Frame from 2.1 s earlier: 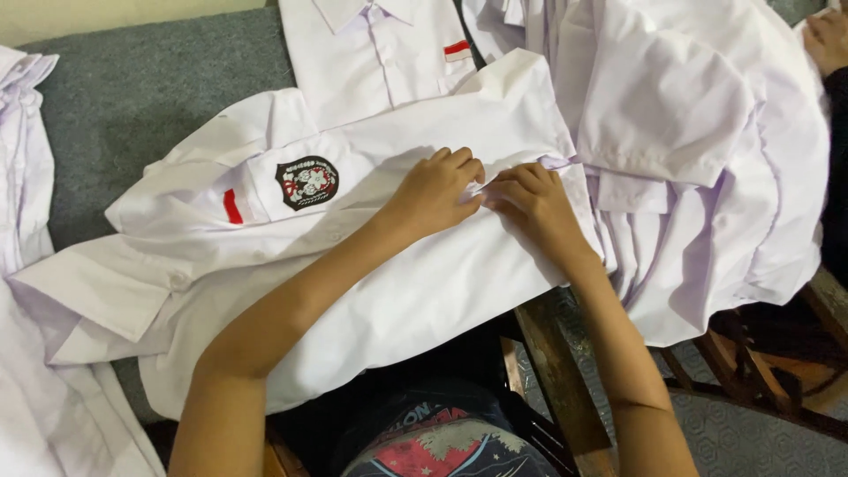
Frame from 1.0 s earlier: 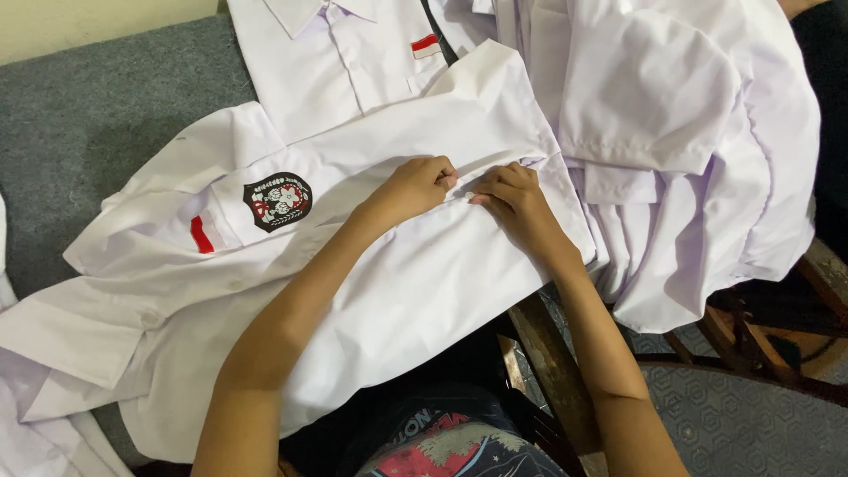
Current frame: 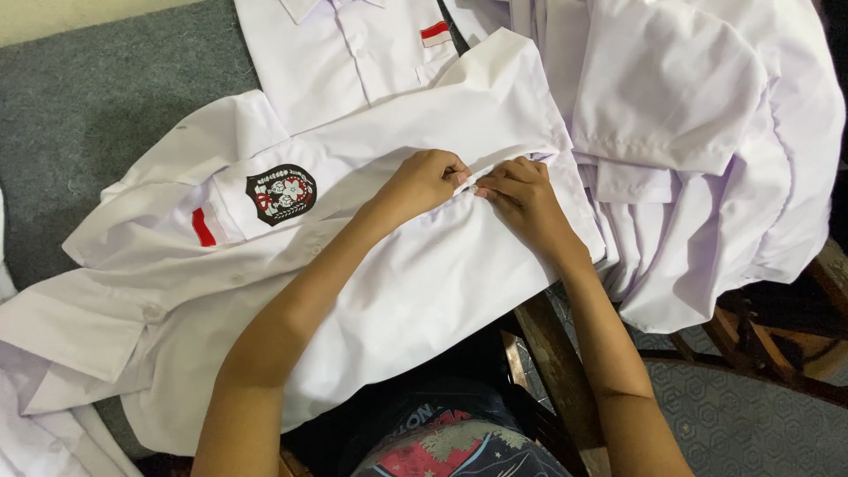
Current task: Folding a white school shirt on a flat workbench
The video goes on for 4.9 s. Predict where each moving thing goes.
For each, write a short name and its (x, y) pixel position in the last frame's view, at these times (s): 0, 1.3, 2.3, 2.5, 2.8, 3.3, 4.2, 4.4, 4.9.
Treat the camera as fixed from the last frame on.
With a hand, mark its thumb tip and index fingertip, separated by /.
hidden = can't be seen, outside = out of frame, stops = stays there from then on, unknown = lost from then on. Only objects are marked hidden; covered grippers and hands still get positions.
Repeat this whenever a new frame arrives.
left hand: (459, 180)/(463, 184) (465, 193)/(468, 182) (464, 190)/(458, 192) (465, 188)/(457, 192) (464, 187)/(449, 196) (463, 187)/(453, 201) (456, 197)/(453, 200) stops

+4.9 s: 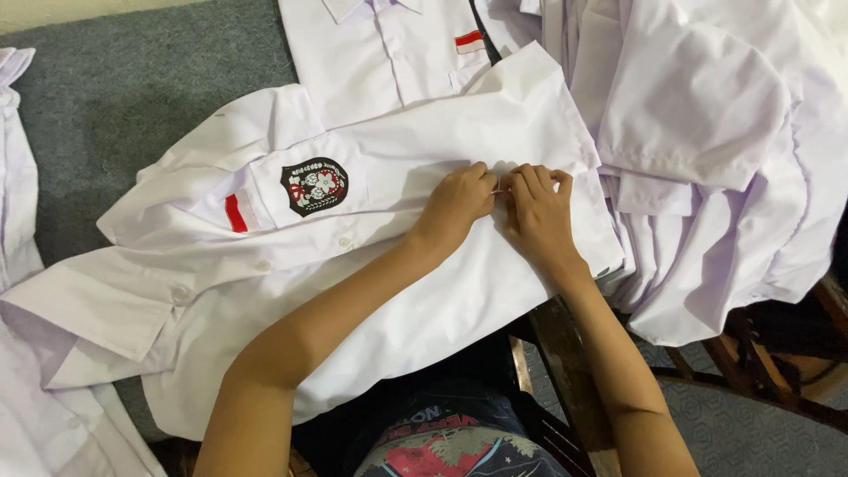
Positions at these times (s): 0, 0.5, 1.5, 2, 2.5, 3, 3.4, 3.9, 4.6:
white short-sleeved school shirt with badge: (348, 242) (351, 241) (359, 235) (360, 242) (358, 250) (360, 250) (354, 257) (356, 257) (325, 336)
left hand: (485, 198)/(481, 197) (479, 201)/(482, 200) (475, 254)/(481, 224) (226, 347)/(209, 364) (186, 390)/(169, 397) (160, 415)/(165, 422) (161, 428)/(173, 406) (148, 453)/(180, 460) outside
right hand: (506, 191)/(506, 194) (508, 198)/(505, 196) (571, 182)/(576, 178) (566, 151)/(592, 158) (586, 128)/(601, 124) (570, 146)/(591, 130) (381, 156)/(378, 122) (300, 142)/(330, 133) (591, 181)/(627, 87)

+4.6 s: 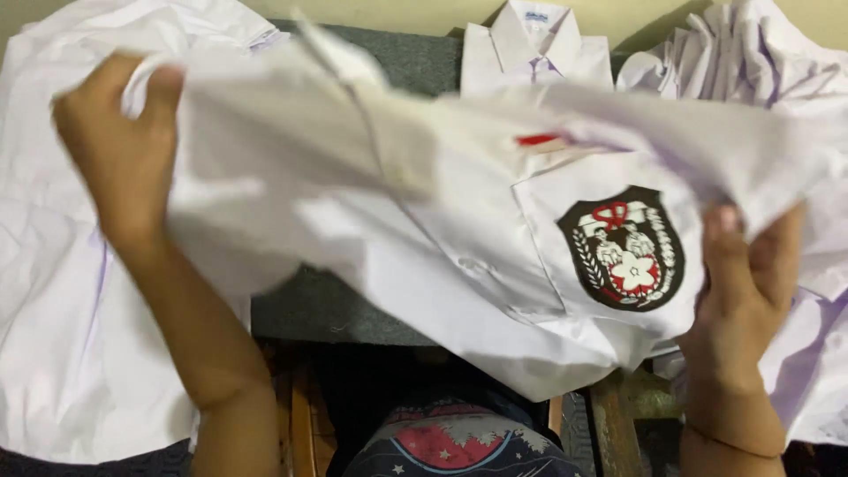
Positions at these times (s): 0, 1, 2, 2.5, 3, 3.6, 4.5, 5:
white short-sleeved school shirt with badge: (477, 258) (508, 219) (453, 276) (468, 267) (467, 268) (462, 271) (465, 259) (467, 252)
left hand: (172, 70)/(158, 95) (394, 259)/(384, 251) (309, 148)/(293, 144) (279, 121)/(246, 146) (346, 125)/(342, 122) (443, 88)/(428, 84) (436, 51)/(436, 79) (458, 58)/(435, 69)
right hand: (707, 214)/(754, 154) (627, 207)/(629, 216) (584, 184)/(597, 190) (664, 142)/(707, 181) (663, 110)/(662, 113) (477, 80)/(494, 78) (511, 111)/(500, 112) (503, 96)/(492, 98)

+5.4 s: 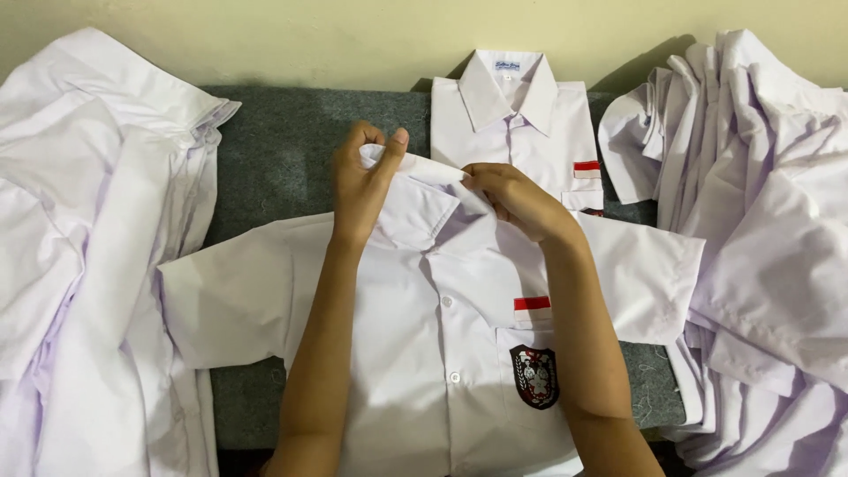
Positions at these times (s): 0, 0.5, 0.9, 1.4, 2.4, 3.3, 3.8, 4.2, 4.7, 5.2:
white short-sleeved school shirt with badge: (448, 350) (449, 349) (452, 354) (450, 356) (452, 372) (450, 375) (448, 373) (447, 373) (447, 375) (448, 380)
left hand: (402, 132)/(383, 156) (388, 198)/(402, 158) (384, 199)/(402, 162) (400, 178)/(406, 187) (426, 186)/(413, 218) (395, 182)/(370, 226) (425, 218)/(391, 241) (407, 204)/(397, 227) (412, 202)/(409, 218) (426, 253)/(429, 221)
right hand: (471, 182)/(457, 187) (467, 176)/(459, 185) (451, 185)/(450, 186) (466, 169)/(462, 172) (448, 219)/(454, 196) (454, 204)/(442, 227) (443, 239)/(435, 231) (433, 240)/(428, 228) (425, 255)/(410, 254) (451, 211)/(435, 198)

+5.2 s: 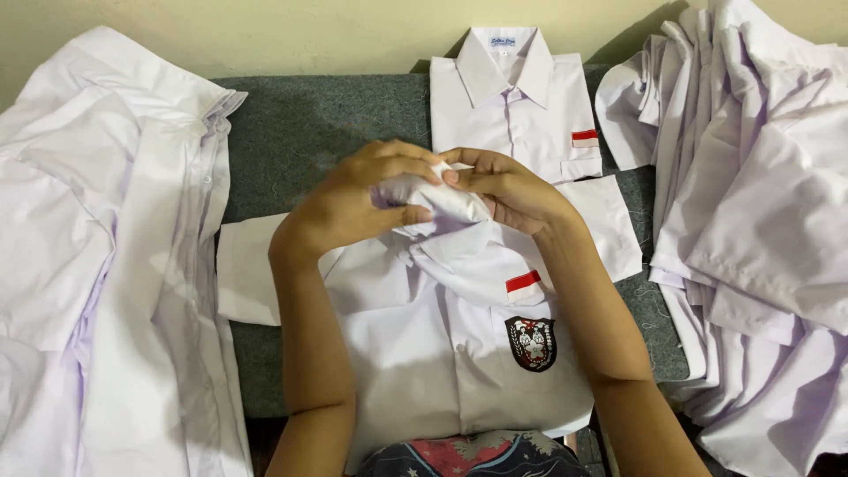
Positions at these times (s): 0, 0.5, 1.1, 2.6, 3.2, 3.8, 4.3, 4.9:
left hand: (429, 211)/(430, 181) (415, 179)/(429, 177) (380, 153)/(412, 150) (463, 170)/(464, 177) (430, 170)/(422, 180) (454, 143)/(457, 163) (432, 143)/(435, 167) (451, 176)/(447, 175)
right hand: (451, 176)/(436, 166) (468, 183)/(458, 158) (461, 205)/(457, 204) (457, 212)/(468, 152) (513, 191)/(491, 153) (470, 209)/(461, 161) (489, 213)/(478, 176) (495, 216)/(488, 179)

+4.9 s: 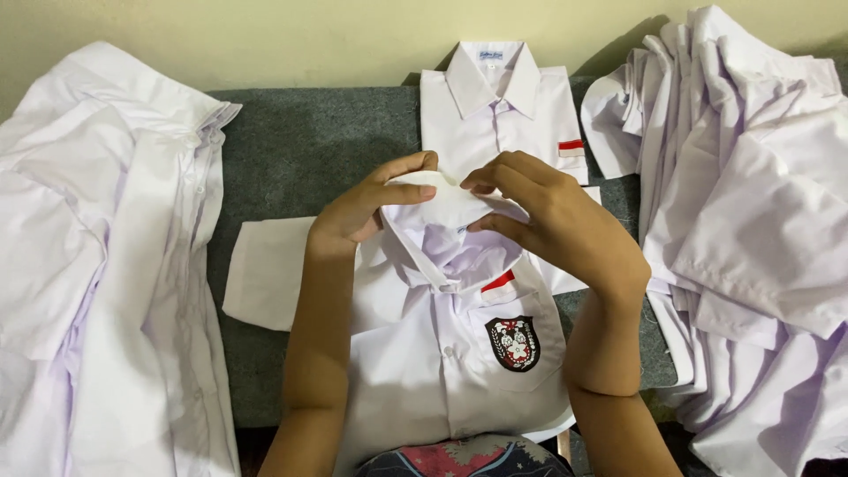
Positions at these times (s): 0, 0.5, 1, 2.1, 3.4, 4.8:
left hand: (433, 186)/(430, 185) (404, 173)/(405, 171) (404, 188)/(411, 180) (394, 195)/(401, 165) (428, 220)/(441, 190) (396, 236)/(376, 183)
right hand: (476, 225)/(468, 189) (499, 232)/(490, 215) (485, 237)/(474, 220) (471, 222)/(457, 214) (456, 213)/(465, 208) (502, 209)/(525, 211)

